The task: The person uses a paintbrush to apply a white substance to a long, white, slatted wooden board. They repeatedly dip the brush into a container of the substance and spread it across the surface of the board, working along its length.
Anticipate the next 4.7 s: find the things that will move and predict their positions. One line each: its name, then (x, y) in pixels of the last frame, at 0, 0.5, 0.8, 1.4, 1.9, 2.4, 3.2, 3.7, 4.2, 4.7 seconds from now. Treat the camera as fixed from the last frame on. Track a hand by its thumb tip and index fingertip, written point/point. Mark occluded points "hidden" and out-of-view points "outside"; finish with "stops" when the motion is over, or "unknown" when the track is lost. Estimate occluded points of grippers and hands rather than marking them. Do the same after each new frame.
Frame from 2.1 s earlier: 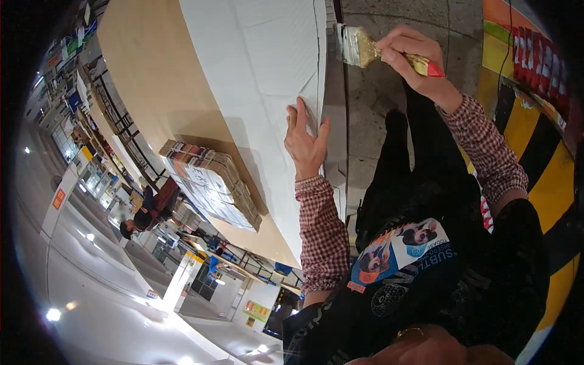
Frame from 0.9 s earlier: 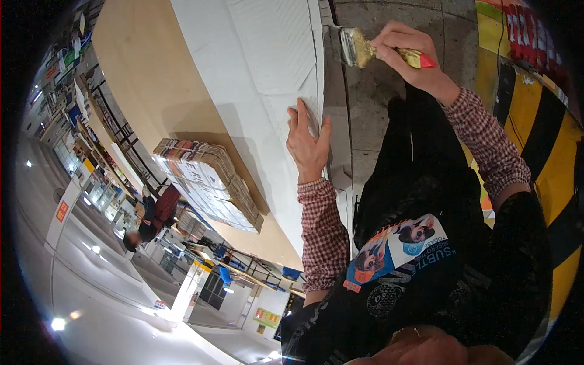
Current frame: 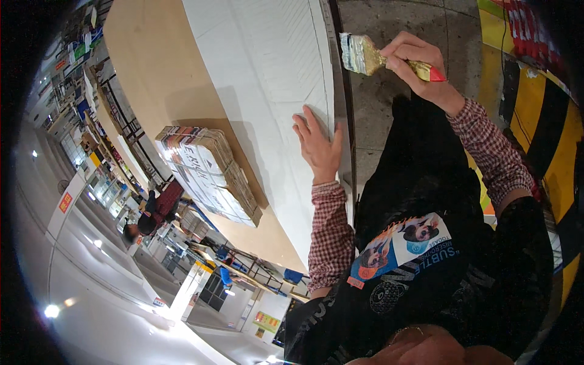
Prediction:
paintbrush with yellow, red-tipped handle: (390, 61) (381, 68) (389, 89) (381, 88) (376, 107) (401, 131) (380, 128) (397, 157) (378, 155) (388, 174)
long white cardboard sheet: (277, 99) (277, 108) (283, 115) (283, 124) (286, 134) (296, 140) (293, 156) (300, 160) (297, 171) (302, 172)
left hand: (340, 126)/(303, 108) (333, 125)/(303, 107) (343, 119)/(306, 108) (337, 149)/(308, 132) (336, 147)/(307, 132) (350, 158)/(312, 152) (340, 164)/(312, 152) (353, 174)/(320, 168) (339, 186)/(319, 171) (347, 177)/(319, 168)
right hand: (390, 63)/(386, 61) (381, 67)/(378, 67) (389, 88)/(385, 86) (381, 88)/(377, 85) (374, 108)/(372, 105) (400, 132)/(397, 130) (381, 129)/(377, 125) (397, 157)/(393, 153) (378, 157)/(375, 153) (388, 174)/(386, 171)

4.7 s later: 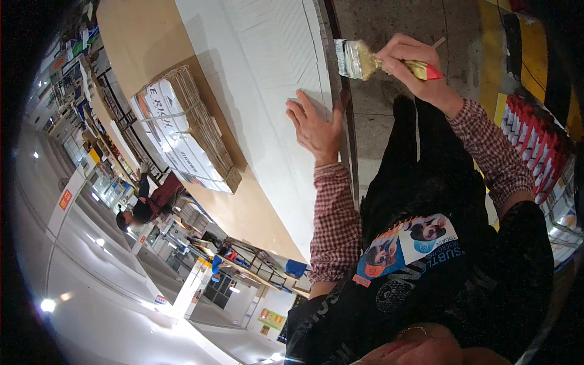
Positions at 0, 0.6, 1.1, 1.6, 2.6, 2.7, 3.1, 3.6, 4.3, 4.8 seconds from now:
paintbrush with yellow, red-tipped handle: (386, 65) (375, 66) (373, 90) (416, 87) (381, 106) (377, 100) (372, 110) (380, 110) (396, 142) (375, 133)
long white cardboard sheet: (276, 100) (274, 111) (278, 118) (288, 129) (283, 141) (281, 140) (281, 146) (281, 146) (291, 147) (286, 152)
left hand: (336, 106)/(297, 94) (330, 136)/(301, 120) (334, 133)/(302, 118) (349, 145)/(307, 139) (330, 154)/(306, 139) (329, 157)/(306, 140) (330, 155)/(305, 140) (329, 154)/(304, 140) (350, 155)/(310, 155) (334, 173)/(310, 160)
right hand: (385, 63)/(382, 63) (374, 66)/(369, 64) (371, 90)/(368, 88) (437, 79)/(423, 76) (386, 104)/(384, 104) (381, 99)/(378, 98) (372, 108)/(373, 106) (383, 107)/(378, 107) (399, 138)/(398, 138) (376, 133)/(376, 133)

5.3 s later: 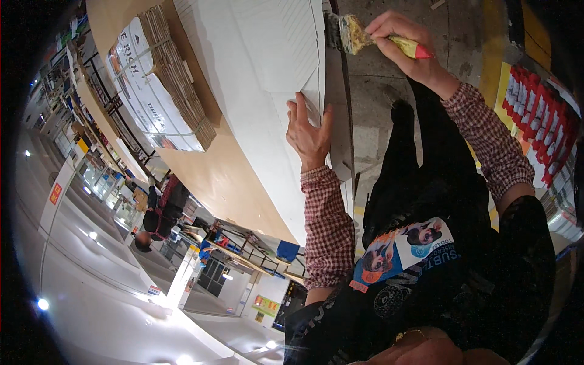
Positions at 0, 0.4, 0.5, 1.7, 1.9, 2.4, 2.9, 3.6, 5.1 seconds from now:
paintbrush with yellow, red-tipped handle: (377, 40) (398, 69) (397, 71) (397, 110) (392, 110) (385, 111) (396, 135) (378, 116) (380, 160)
long white cardboard sheet: (268, 91) (276, 97) (276, 96) (284, 117) (282, 122) (283, 131) (290, 134) (286, 150) (292, 162)
left hand: (329, 107)/(296, 94) (351, 111)/(301, 106) (351, 120)/(304, 113) (351, 130)/(309, 127) (344, 145)/(308, 133) (336, 148)/(308, 134) (351, 145)/(313, 141) (334, 167)/(312, 152) (342, 178)/(314, 167)
right hand: (381, 42)/(379, 42) (401, 68)/(401, 68) (399, 70)/(399, 69) (401, 108)/(400, 109) (396, 109)/(395, 109) (386, 112)/(385, 113) (398, 135)/(397, 135) (379, 116)/(380, 116) (382, 160)/(382, 159)

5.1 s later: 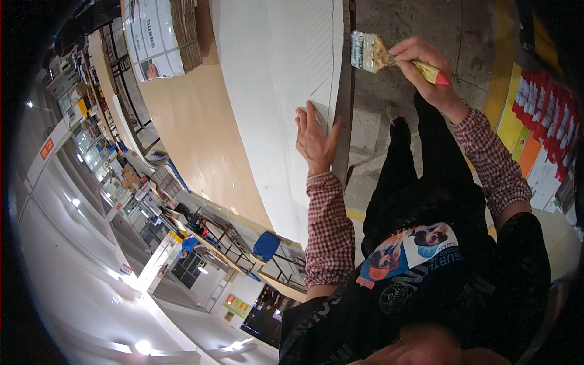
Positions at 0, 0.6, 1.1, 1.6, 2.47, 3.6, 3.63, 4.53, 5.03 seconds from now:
paintbrush with yellow, red-tipped handle: (398, 61) (383, 77) (398, 102) (384, 107) (387, 136) (387, 164) (387, 164) (371, 172) (371, 189)
long white cardboard sheet: (280, 89) (279, 100) (287, 108) (282, 119) (285, 125) (288, 134) (288, 135) (288, 154) (289, 156)
left hand: (341, 120)/(306, 103) (338, 119)/(305, 102) (348, 138)/(308, 124) (332, 144)/(307, 125) (338, 160)/(307, 143) (346, 168)/(309, 161) (347, 172)/(309, 164) (333, 182)/(310, 166) (342, 185)/(308, 177)
right hand: (400, 62)/(400, 61) (388, 78)/(387, 78) (400, 101)/(399, 100) (386, 106)/(385, 105) (389, 137)/(389, 136) (388, 164)/(388, 162) (388, 165)/(388, 163) (373, 174)/(373, 174) (372, 189)/(372, 189)

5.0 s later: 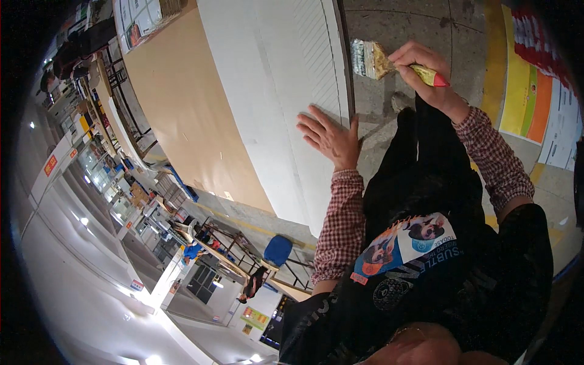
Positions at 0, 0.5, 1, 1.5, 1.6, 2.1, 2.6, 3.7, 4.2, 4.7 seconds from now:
paintbrush with yellow, red-tipped handle: (398, 67) (389, 66) (390, 91) (398, 104) (391, 99) (384, 109) (393, 134) (387, 151) (506, 40) hidden
long white cardboard sheet: (283, 85) (284, 97) (280, 104) (286, 109) (284, 111) (284, 118) (287, 125) hidden hidden hidden
left hand: (356, 116)/(310, 106) (340, 122)/(313, 106) (340, 123)/(303, 107) (346, 137)/(309, 125) (341, 139)/(308, 125) (338, 139)/(309, 125) (349, 141)/(308, 136) (342, 162)/(312, 150) (351, 160)/(314, 155) (281, 8)/(246, 18)
right hand: (400, 67)/(400, 67) (391, 67)/(390, 65) (390, 90)/(391, 91) (400, 104)/(400, 104) (393, 99)/(392, 99) (385, 109)/(386, 111) (395, 133)/(394, 133) (389, 153)/(393, 155) (529, 45)/(521, 44) unknown

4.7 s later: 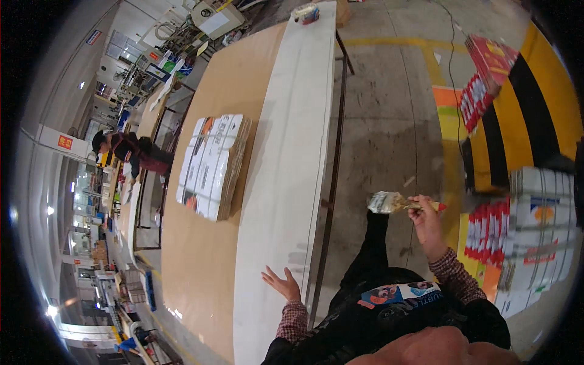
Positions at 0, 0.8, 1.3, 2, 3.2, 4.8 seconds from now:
paintbrush with yellow, red-tipped handle: (407, 203) (356, 19) (300, 4) (300, 3) hidden (232, 302)
left hand: (286, 269)/(266, 267) (312, 96)/(303, 98) (318, 76)/(310, 82) (323, 77)/(317, 86) (333, 106)/(329, 119) outside/(272, 364)
right hand: (423, 196)/(420, 199) (365, 10)/(360, 14) (295, 1)/(300, 1) (294, 2)/(300, 2) unknown

